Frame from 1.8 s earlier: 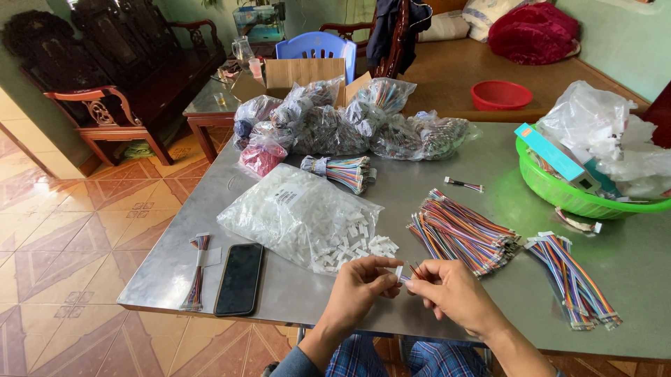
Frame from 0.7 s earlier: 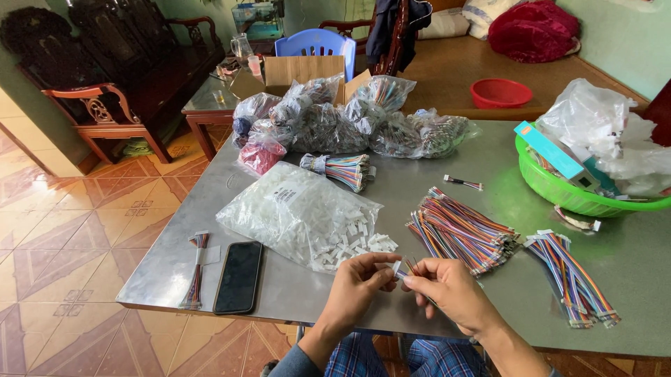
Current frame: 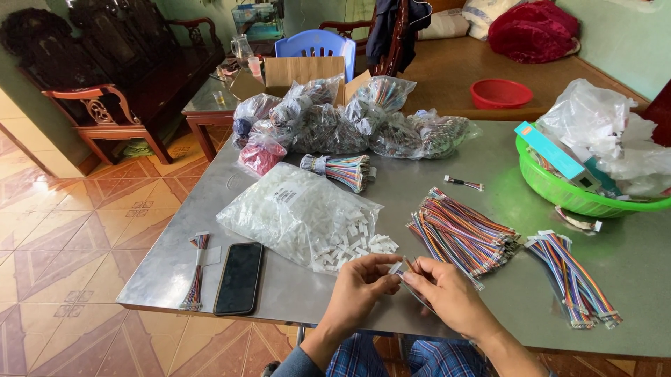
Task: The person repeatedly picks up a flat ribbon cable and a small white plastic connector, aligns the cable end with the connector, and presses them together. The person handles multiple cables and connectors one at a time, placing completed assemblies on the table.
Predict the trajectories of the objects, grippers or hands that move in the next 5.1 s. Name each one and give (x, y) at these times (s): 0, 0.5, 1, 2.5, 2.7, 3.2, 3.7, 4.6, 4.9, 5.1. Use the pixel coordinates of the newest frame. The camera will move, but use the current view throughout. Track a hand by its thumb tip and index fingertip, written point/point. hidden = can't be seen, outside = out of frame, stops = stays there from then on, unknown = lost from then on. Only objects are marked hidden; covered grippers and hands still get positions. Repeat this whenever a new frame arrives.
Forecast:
multicolored ribbon cable: (425, 299) (430, 305) (432, 304) (435, 312) (436, 312) (429, 295) (423, 279) (418, 274) (415, 273) (413, 269)
left hand: (399, 277)/(403, 262) (401, 279)/(406, 259) (400, 278)/(407, 258) (404, 286)/(412, 267) (404, 286)/(412, 267) (402, 286)/(409, 265) (389, 272)/(403, 262) (397, 261)/(397, 277) (394, 258)/(392, 274) (392, 257)/(396, 266)
right hand: (406, 274)/(417, 289) (405, 280)/(397, 285) (406, 277)/(392, 276) (406, 289)/(406, 285) (406, 287)/(404, 279) (407, 285)/(412, 289) (406, 280)/(409, 287) (404, 270)/(404, 288) (400, 273)/(402, 290) (402, 266)/(396, 279)

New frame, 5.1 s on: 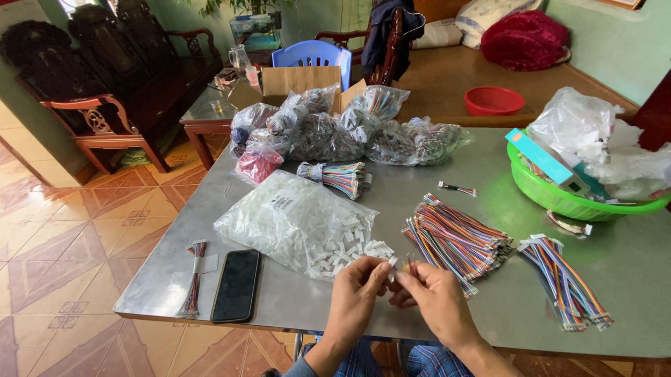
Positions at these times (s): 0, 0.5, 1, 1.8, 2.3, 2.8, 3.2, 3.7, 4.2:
multicolored ribbon cable: (409, 275) (395, 260) (414, 274) (425, 325) (419, 308) (427, 310) (428, 316) (430, 316) (424, 308)
small white plastic connector: (392, 262) (381, 214) (408, 225) hidden hidden hidden (392, 276) stops
left hand: (388, 264)/(392, 272) (413, 295)/(405, 305) (425, 318)/(400, 321) (400, 281)/(394, 288) (397, 276)/(391, 284) (395, 282)/(394, 275) (388, 275)/(392, 269) (391, 275)/(394, 271) (396, 286)/(399, 272)
right hand: (398, 273)/(392, 286) (401, 287)/(395, 282) (418, 266)/(419, 267) (398, 294)/(403, 301) (402, 281)/(401, 291) (417, 270)/(411, 276) (408, 277)/(402, 282) (407, 278)/(401, 283) (408, 280)/(411, 293)

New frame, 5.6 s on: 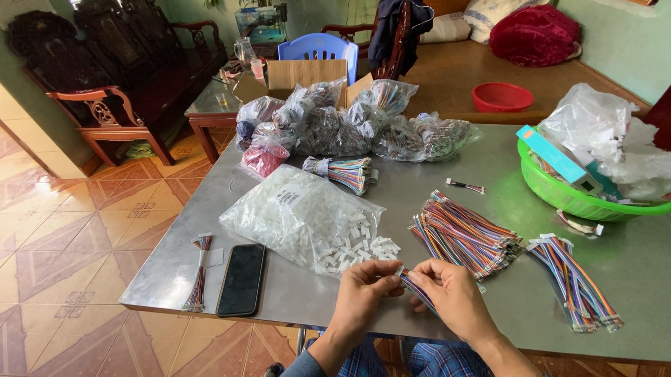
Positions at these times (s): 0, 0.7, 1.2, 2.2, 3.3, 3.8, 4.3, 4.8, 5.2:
multicolored ribbon cable: (428, 302) (413, 295) (425, 310) (424, 316) (562, 264) stops
small white plastic connector: (399, 271) (399, 268) (397, 267) hidden (561, 229) stops
multicolored ribbon cable: hidden hidden hidden hidden (424, 252) (405, 256) (391, 243) (407, 251) (412, 250)
left hand: (399, 278)/(401, 266) (398, 266)/(401, 278) (394, 264)/(390, 282) (386, 262)/(381, 280) (407, 286)/(404, 291) (399, 293)/(397, 272) (395, 280)/(381, 251) (398, 286)/(385, 259) (405, 284)/(387, 256)
right hand: (410, 274)/(408, 285) (406, 276)/(405, 288) (404, 274)/(404, 284) (399, 288)/(406, 304) (431, 275)/(443, 277) (407, 275)/(406, 275) (423, 260)/(415, 264) (402, 283)/(403, 290) (401, 283)/(396, 279)

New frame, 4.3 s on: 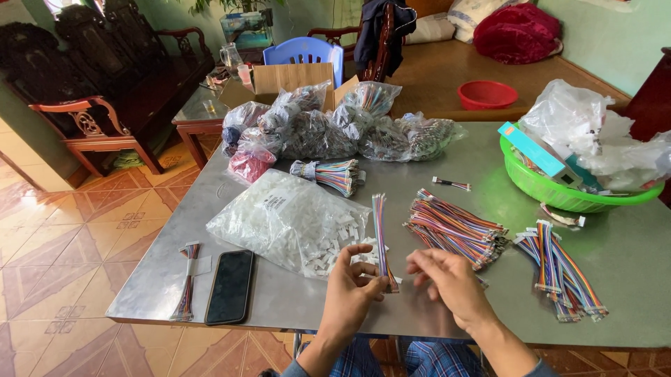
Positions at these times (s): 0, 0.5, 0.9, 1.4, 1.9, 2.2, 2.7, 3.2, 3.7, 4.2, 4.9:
multicolored ribbon cable: (382, 243) (398, 251) (403, 249) (424, 277) (423, 311) (425, 317) (427, 306) (440, 299) (434, 299) (418, 276) (414, 277)
small white plastic connector: (397, 280) (397, 280) (397, 280) (397, 280) hidden hidden hidden hidden (389, 274) (387, 266) (393, 271)
left hand: (387, 279)/(372, 252) (390, 286)/(376, 259) (397, 283)/(378, 256) (411, 317)/(405, 276) (401, 276)/(398, 276) (400, 279)/(396, 282) (396, 275)/(385, 288) (392, 290)/(389, 300) (399, 278)/(393, 272) (385, 265)/(389, 259) (390, 269)/(397, 262)
right hand: (414, 258)/(407, 263) (394, 283)/(396, 290) (394, 283)/(388, 278) (415, 264)/(422, 260) (398, 280)/(413, 291) (396, 288)/(402, 299) (395, 282)/(395, 293) (412, 276)/(416, 283) (406, 277)/(406, 284) (404, 277)/(404, 287) (404, 280)/(408, 292)

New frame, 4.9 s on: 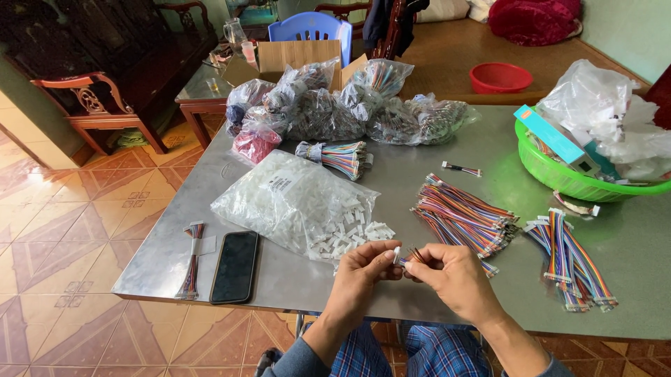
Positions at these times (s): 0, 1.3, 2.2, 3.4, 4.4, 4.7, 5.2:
multicolored ribbon cable: (418, 262) (416, 266) (408, 263) (401, 234) (433, 279) (414, 307) (427, 310)
small white plastic connector: (397, 254) (396, 261) (397, 252) (395, 182) (402, 234) hidden hidden
left hand: (394, 253)/(402, 246) (392, 265)/(399, 254) (396, 256)/(397, 268) (407, 270)/(401, 283) (428, 302)/(386, 306) (408, 260)/(402, 258) (400, 267)/(390, 270)
right hand: (408, 264)/(411, 276) (405, 269)/(411, 284) (401, 262)/(396, 274) (400, 269)/(397, 262) (427, 246)/(427, 242) (398, 269)/(404, 278) (398, 277)/(407, 285)

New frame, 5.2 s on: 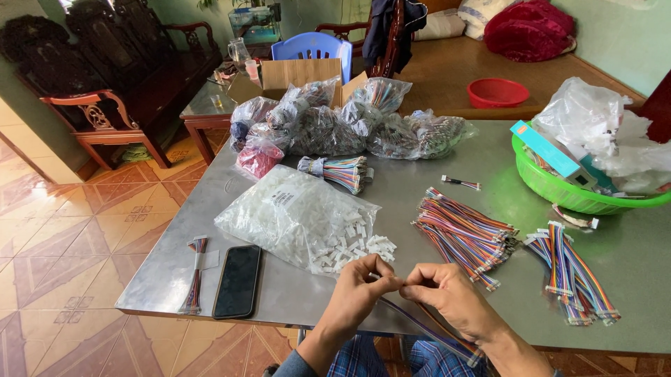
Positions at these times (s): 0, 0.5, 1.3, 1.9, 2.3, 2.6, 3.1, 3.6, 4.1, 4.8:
multicolored ribbon cable: (428, 324) (427, 311) (428, 305) (432, 310) (435, 313) (435, 314) (418, 290) (420, 288) (424, 290) (430, 296)
left hand: (400, 280)/(391, 283) (401, 274)/(392, 284) (397, 278)/(403, 271) stops
right hand: (399, 290)/(408, 298) (406, 281)/(408, 290) (416, 270)/(414, 278) (412, 272)/(406, 277) (411, 272)/(407, 279) (412, 271)/(409, 280) stops

